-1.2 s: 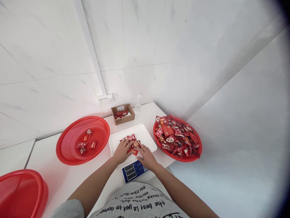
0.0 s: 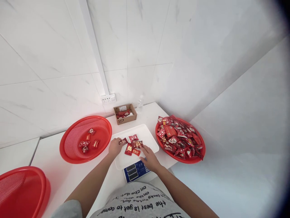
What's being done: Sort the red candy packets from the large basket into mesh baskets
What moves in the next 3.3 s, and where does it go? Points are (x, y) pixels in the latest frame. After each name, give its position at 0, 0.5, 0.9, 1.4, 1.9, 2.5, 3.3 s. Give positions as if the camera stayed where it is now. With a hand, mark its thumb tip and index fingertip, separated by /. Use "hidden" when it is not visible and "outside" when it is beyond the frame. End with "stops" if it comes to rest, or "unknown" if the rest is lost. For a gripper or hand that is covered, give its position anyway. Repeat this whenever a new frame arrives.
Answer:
square red and white candy packet: (134, 138) (134, 138) (132, 132) (136, 144) stops
left hand: (124, 141)/(123, 141) (132, 139)/(132, 138) (131, 133)/(129, 135) (138, 144)/(137, 144) (135, 141)/(135, 144) (136, 141)/(136, 144) (138, 144)/(138, 147)
right hand: (141, 157)/(140, 146) (141, 158)/(139, 146) (141, 155)/(141, 144) (136, 144)/(134, 145) (140, 142)/(143, 148) (139, 141)/(142, 148) (137, 144)/(139, 148)

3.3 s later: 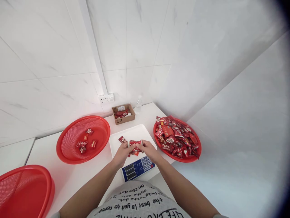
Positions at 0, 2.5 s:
square red and white candy packet: (135, 144) (130, 139)
right hand: (136, 143)/(138, 148) (141, 156)/(140, 154)

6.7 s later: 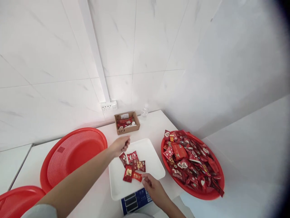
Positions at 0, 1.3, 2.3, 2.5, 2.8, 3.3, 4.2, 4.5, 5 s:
slim dark red and white candy packet: (123, 159) (123, 159) (121, 164) (119, 164) (99, 164) (77, 169) stops
red candy packet with gold picture: (129, 173) (129, 173) (129, 173) (129, 173) (129, 173) (130, 173) (87, 151) stops
dark maroon candy packet with gold lettering: (140, 165) (140, 165) (141, 165) (141, 165) (143, 165) (145, 165) (144, 164) (144, 164) (120, 168)
left hand: (133, 131)/(129, 141) (127, 127)/(126, 125) (119, 164)/(120, 158) (117, 164)/(116, 159) (96, 163)/(94, 163) (124, 174)/(122, 168) (98, 169)/(94, 161) (102, 170)/(104, 162) (117, 171)/(120, 170)

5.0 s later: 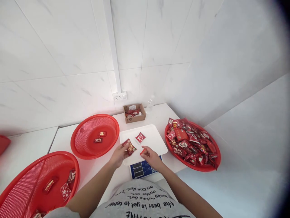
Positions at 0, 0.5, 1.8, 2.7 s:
square red and white candy packet: (140, 137) (140, 137) (140, 137) (106, 137)
dark maroon candy packet with gold lettering: (129, 147) (104, 126) stops
left hand: (129, 142)/(130, 143) (126, 145)/(126, 144) (112, 132)/(107, 128) (108, 137)/(105, 135)
right hand: (142, 155)/(140, 147) (147, 154)/(143, 150) (144, 155)/(143, 156) (151, 110)/(156, 108)

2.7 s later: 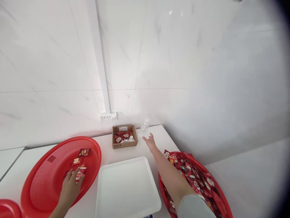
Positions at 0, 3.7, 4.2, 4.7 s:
square red and white candy packet: (80, 175) (61, 185) stops
clear plastic water bottle: (145, 127) hidden outside outside

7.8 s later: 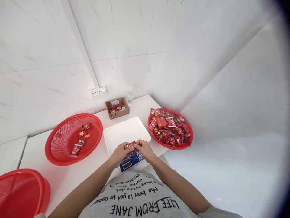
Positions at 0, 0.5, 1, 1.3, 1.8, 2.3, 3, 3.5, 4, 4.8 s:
red candy packet with white heart: (131, 146) (121, 137) (118, 136) (116, 137) (116, 137) (116, 137) (120, 134) stops
red candy packet with white heart: hidden hidden (161, 136) (141, 141) (133, 145) (134, 147) (130, 134) stops
red and yellow snack packet: hidden hidden hidden hidden hidden hidden hidden hidden (184, 129) (131, 147)
left hand: (134, 146)/(133, 147) (124, 136)/(121, 138) (123, 141)/(122, 137) (133, 140)/(136, 141) (131, 141)/(130, 144) (132, 144)/(130, 148) (121, 139)/(122, 133) (130, 142)/(128, 135) (131, 142)/(131, 141) (128, 146)/(130, 146)
right hand: (132, 145)/(134, 147) (153, 138)/(152, 134) (161, 135)/(160, 134) (142, 138)/(138, 139) (136, 144)/(137, 148) (135, 146)/(138, 152) (135, 145)/(134, 140) (177, 131)/(179, 125) (185, 131)/(184, 127) (137, 143)/(139, 149)

